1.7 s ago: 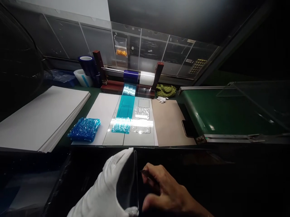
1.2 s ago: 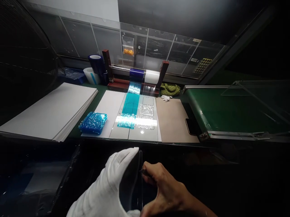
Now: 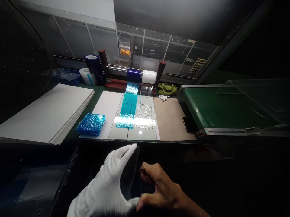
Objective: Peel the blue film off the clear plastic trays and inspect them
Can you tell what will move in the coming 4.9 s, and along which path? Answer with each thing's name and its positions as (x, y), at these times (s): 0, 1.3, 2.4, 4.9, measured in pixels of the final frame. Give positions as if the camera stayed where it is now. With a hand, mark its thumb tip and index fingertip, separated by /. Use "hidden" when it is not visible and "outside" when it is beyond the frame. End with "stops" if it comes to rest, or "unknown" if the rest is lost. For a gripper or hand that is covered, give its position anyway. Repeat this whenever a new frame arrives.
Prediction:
slim craft knife: (143, 172) (171, 130) (173, 127) (173, 127)
clear plastic tray: (133, 175) (125, 143) (145, 116) (145, 123)
left hand: (138, 200)/(135, 146) (134, 151)/(115, 125) (147, 111)/(134, 100) (120, 120)/(116, 119)
right hand: outside/(144, 184) (174, 135)/(170, 130) (148, 113)/(151, 100) (137, 121)/(137, 121)

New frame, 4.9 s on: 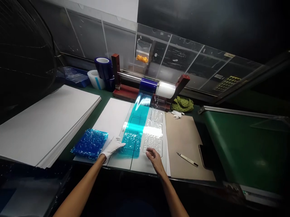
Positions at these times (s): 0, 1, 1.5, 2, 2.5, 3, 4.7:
slim craft knife: (188, 159) (188, 159) (184, 156) (169, 155) (167, 154) (172, 153) (168, 155)
clear plastic tray: (153, 145) (153, 145) (153, 145) (153, 145) (155, 147) (149, 167) hidden
blue film strip: (137, 122) (132, 133) (134, 127) (135, 129) stops
clear film strip: (156, 122) (156, 122) (156, 122) (156, 122) (156, 125) (156, 134) (155, 128)
tray covered in blue film: (130, 145) (121, 173) (123, 167) hidden hidden hidden hidden
left hand: (126, 145)/(121, 140) (114, 165)/(106, 170) (129, 162)/(125, 154) (156, 161)/(154, 141) (151, 147)/(157, 142) (146, 170)/(155, 161) unknown
right hand: (147, 152)/(146, 149) (133, 176)/(135, 180) (185, 157)/(185, 157) (171, 155)/(170, 156) (170, 154)/(168, 156) (173, 153)/(170, 155) (168, 153)/(165, 156)

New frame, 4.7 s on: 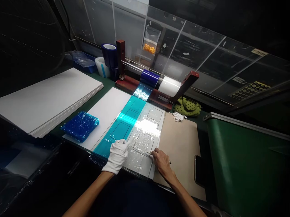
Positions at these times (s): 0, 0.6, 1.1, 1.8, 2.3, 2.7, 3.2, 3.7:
slim craft knife: (155, 156) (153, 130) (147, 125) (169, 139) (153, 176) (144, 182) (146, 185) (138, 156)
right hand: (155, 154)/(152, 156) (155, 133)/(152, 133) (148, 127)/(146, 129) (168, 138)/(165, 140) (153, 178)/(151, 177) (143, 185)/(144, 185) (147, 186)/(148, 187) (143, 158)/(140, 158)

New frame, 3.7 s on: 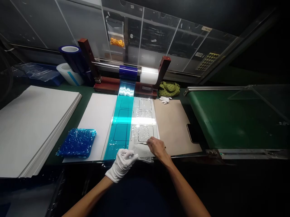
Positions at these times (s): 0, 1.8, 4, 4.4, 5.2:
slim craft knife: (146, 143) (159, 145) (160, 142) (144, 139) (114, 139)
blue film strip: (121, 121) (122, 122) hidden hidden (126, 107)
right hand: (150, 143)/(148, 144) (161, 146)/(160, 146) (161, 142)/(162, 145) (147, 140)/(144, 139) (114, 139)/(113, 141)

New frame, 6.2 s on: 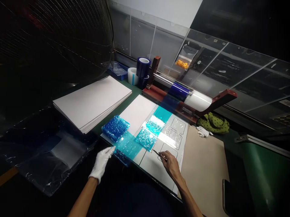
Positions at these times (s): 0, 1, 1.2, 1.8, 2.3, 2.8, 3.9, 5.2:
slim craft knife: (159, 154) (161, 139) (153, 131) (153, 128) (165, 142) (163, 144) (163, 160) (183, 152)
tray covered in blue film: (126, 149) (146, 138) (147, 140) (147, 139) (147, 139) (147, 137) (115, 124) (125, 124)
left hand: (115, 147)/(115, 149) (137, 133)/(135, 130) (146, 133)/(145, 128) (145, 131)/(144, 127) (148, 137)/(143, 127) (144, 146)/(141, 130) (111, 117)/(111, 117) (174, 146)/(175, 133)
right hand: (162, 156)/(158, 154) (163, 140)/(160, 139) (156, 131)/(154, 132) (155, 128)/(153, 131) (170, 144)/(166, 143) (162, 145)/(161, 146) (156, 153)/(157, 152) (186, 154)/(183, 154)

